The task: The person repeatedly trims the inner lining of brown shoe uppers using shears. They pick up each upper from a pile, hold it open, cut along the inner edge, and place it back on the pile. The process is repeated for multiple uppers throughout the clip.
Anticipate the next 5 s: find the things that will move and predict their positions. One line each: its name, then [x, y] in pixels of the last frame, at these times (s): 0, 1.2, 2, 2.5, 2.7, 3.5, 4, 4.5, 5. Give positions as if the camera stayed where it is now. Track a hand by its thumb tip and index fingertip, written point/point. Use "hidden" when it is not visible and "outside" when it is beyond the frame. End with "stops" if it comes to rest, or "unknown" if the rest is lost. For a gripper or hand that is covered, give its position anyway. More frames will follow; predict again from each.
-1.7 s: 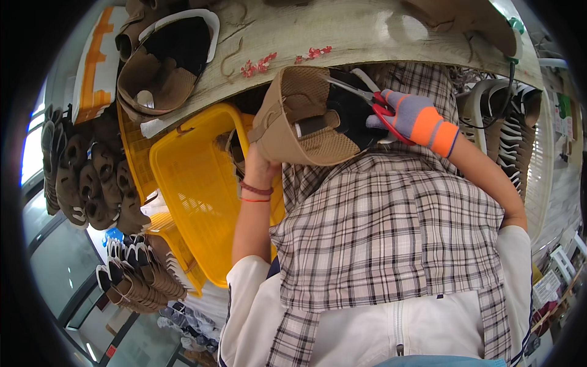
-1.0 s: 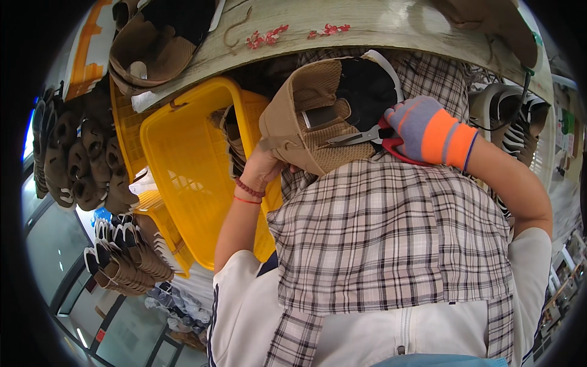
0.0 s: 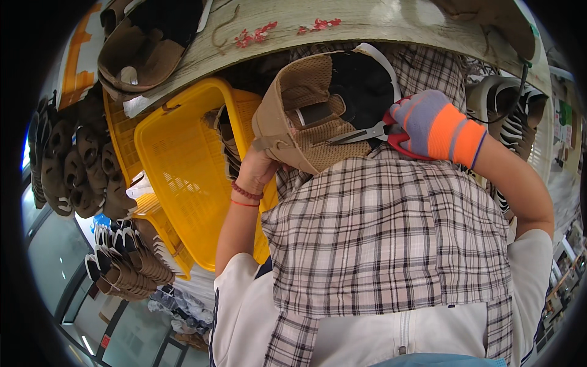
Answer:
red-handled shears: [380, 131] [390, 109] [340, 123] [372, 110] [365, 112] [366, 112] [348, 117] [340, 121] [360, 103]
left hand: [292, 142]/[292, 132] [291, 142]/[291, 132] [287, 143]/[286, 133] [288, 143]/[289, 131] [293, 144]/[295, 129] [292, 144]/[293, 131] [291, 144]/[292, 131] [288, 143]/[288, 132] [264, 110]/[278, 103]
right hand: [402, 136]/[403, 117] [398, 128]/[410, 131] [364, 117]/[362, 107] [382, 137]/[391, 94] [379, 141]/[383, 100] [387, 121]/[392, 105] [362, 136]/[376, 108] [356, 131]/[369, 114] [349, 119]/[389, 123]

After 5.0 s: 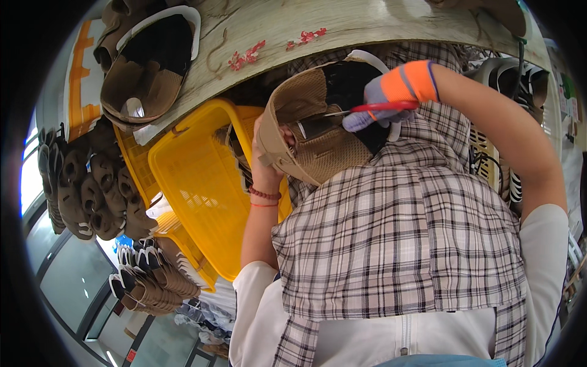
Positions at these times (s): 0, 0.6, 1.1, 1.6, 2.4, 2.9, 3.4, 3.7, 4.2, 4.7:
red-handled shears: [358, 109] [343, 104] [341, 105] [339, 106] [375, 110] [339, 66] [213, 79] [156, 48] [168, 66] [199, 37]
brown shoe upper with white toe trim: [324, 119] [324, 123] [324, 123] [324, 124] [326, 116] [269, 116] [196, 128] [187, 53] [205, 50] [222, 44]
left hand: [267, 126]/[280, 118] [260, 119]/[271, 119] [266, 113]/[275, 112] [267, 121]/[273, 119] [279, 112]/[274, 93] [248, 113]/[230, 90] [160, 121]/[159, 105] [124, 128]/[130, 117] [134, 125]/[140, 109] [137, 116]/[144, 106]
right hand: [348, 127]/[391, 125] [333, 121]/[378, 123] [334, 120]/[378, 124] [324, 122]/[376, 122] [370, 103]/[401, 139] [344, 122]/[328, 91] [201, 138]/[189, 99] [158, 79]/[157, 56] [167, 90]/[174, 69] [183, 63]/[200, 56]

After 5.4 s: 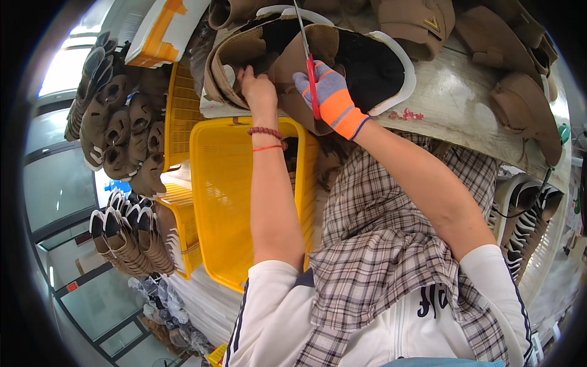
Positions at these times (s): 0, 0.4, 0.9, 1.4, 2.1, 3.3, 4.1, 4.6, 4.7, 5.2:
red-handled shears: [310, 62] [309, 63] [317, 62] [312, 63] [310, 64] [313, 64] [313, 64] [313, 63] [313, 62] [311, 78]
brown shoe upper with white toe trim: [338, 75] [338, 75] [340, 72] [338, 72] [338, 74] [339, 76] [340, 76] [339, 76] [340, 75] [357, 80]
brown shoe upper with white toe trim: [257, 50] [257, 50] [254, 57] [253, 55] [255, 55] [253, 56] [253, 54] [253, 53] [253, 52] [272, 56]
left hand: [260, 74]/[249, 65] [261, 72]/[245, 64] [252, 71]/[246, 70] [244, 69]/[241, 65] [243, 69]/[237, 70] [235, 78]/[228, 76] [242, 66]/[242, 64] [241, 69]/[237, 68] [242, 68]/[234, 68] [235, 92]/[223, 100]
right hand: [290, 73]/[300, 76] [293, 74]/[299, 73] [296, 77]/[307, 73] [293, 75]/[305, 76] [292, 73]/[298, 74] [299, 77]/[301, 75] [290, 78]/[305, 78] [297, 76]/[299, 74] [291, 73]/[301, 75] [312, 98]/[323, 78]

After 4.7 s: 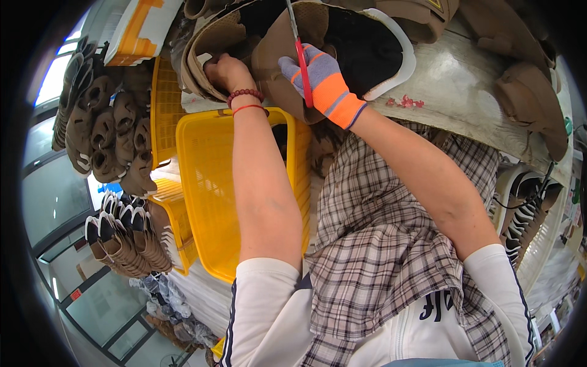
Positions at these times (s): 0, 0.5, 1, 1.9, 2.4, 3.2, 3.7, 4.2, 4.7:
red-handled shears: [299, 44] [296, 62] [447, 31] [505, 114] [476, 133] [466, 229] [467, 188] [482, 205] [476, 211]
brown shoe upper with white toe trim: [330, 57] [350, 63] [437, 51] [440, 97] stops
brown shoe upper with white toe trim: [235, 37] [253, 39] [262, 19] [435, 135] [419, 171] [405, 203] stops
left hand: [223, 55]/[216, 56] [214, 82]/[202, 92] [227, 79]/[204, 76] [364, 225]/[370, 171] [405, 209]/[430, 202] [412, 182]/[407, 189] [413, 187]/[402, 195] [413, 192]/[399, 198] [420, 195]/[404, 199]
right hand: [275, 57]/[287, 59] [298, 85]/[310, 61] [431, 43]/[456, 36] [474, 133]/[461, 110] [466, 147]/[472, 135] [437, 233]/[453, 213] [458, 223]/[474, 196] [495, 224]/[506, 203] [485, 223]/[512, 211]

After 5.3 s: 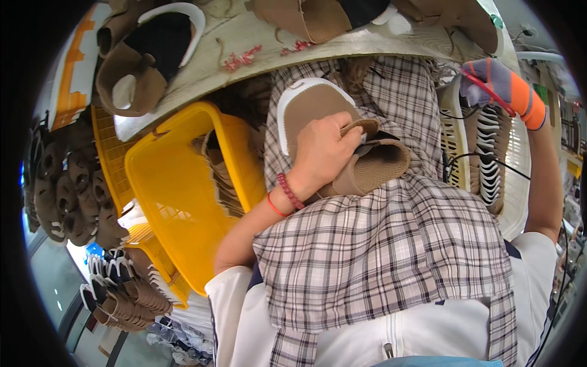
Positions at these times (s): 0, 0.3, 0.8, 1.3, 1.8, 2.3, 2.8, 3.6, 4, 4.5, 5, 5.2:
red-handled shears: [477, 83] [486, 28] [339, 99] [319, 127] outside outside outside [122, 39] outside outside [287, 151] [275, 178]
brown shoe upper with white toe trim: [319, 15] [319, 15] [319, 15] [319, 15] outside [278, 36] [174, 57] [123, 77] [151, 59] [143, 71] stops
brown shoe upper with white toe trim: [341, 139] [336, 129] [186, 121] [314, 113] [386, 10] [359, 13] [245, 10] [158, 27] [163, 39] [152, 57] stops
brown shoe upper with white toe trim: [147, 60] [147, 60] [147, 60] [147, 60] [147, 60] [147, 60] [147, 60] [118, 107] [132, 91] [113, 111] stops
brown shoe upper with white toe trim: [454, 17] [454, 17] [454, 17] [454, 17] [454, 17] [454, 17] [454, 17] [454, 17] [454, 17] outside [337, 64] [313, 102]
left hand: [359, 127]/[350, 133] [365, 158]/[368, 123] [160, 171]/[136, 125] [276, 113]/[280, 90] outside [223, 22]/[253, 6] [87, 136]/[93, 128] [106, 126]/[114, 100] [112, 117]/[117, 102] [108, 148]/[108, 145] [257, 111]/[284, 100] [257, 134]/[274, 125]
right hand: [472, 97]/[471, 89] [491, 10]/[473, 1] [316, 154]/[299, 88] [294, 171]/[298, 124] outside outside [169, 58]/[177, 19] [118, 101]/[113, 67] outside outside [318, 148]/[313, 127] [304, 182]/[296, 154]

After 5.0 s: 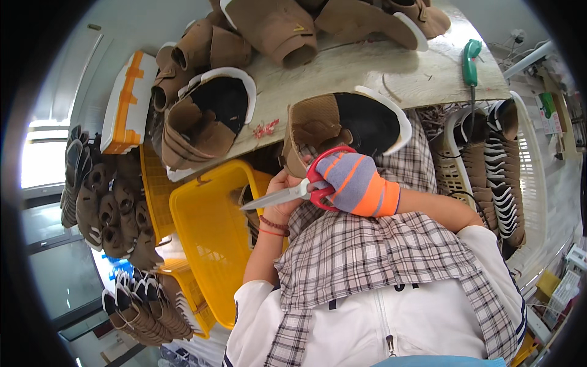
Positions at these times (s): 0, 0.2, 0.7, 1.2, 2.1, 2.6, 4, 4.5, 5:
red-handled shears: [305, 190] [297, 208] [355, 148] [359, 141] [348, 148] [341, 151] [351, 186] [353, 177] [353, 178]
brown shoe upper with white toe trim: [341, 130] [326, 160] [319, 173] [316, 172] [318, 172] [317, 171] [311, 180] stops
left hand: [287, 166]/[306, 158] [287, 183]/[300, 177] [291, 193]/[295, 185] [290, 191]/[297, 186] [290, 196]/[293, 183] [291, 193]/[297, 187] [293, 205]/[291, 184] [293, 203]/[291, 184] [288, 203]/[288, 187]
right hand: [325, 189]/[320, 174] [315, 211]/[310, 193] [365, 153]/[362, 134] [369, 145]/[367, 129] [360, 150]/[357, 135] [353, 155]/[351, 135] [366, 188]/[366, 173] [364, 182]/[365, 165] [367, 185]/[369, 169]

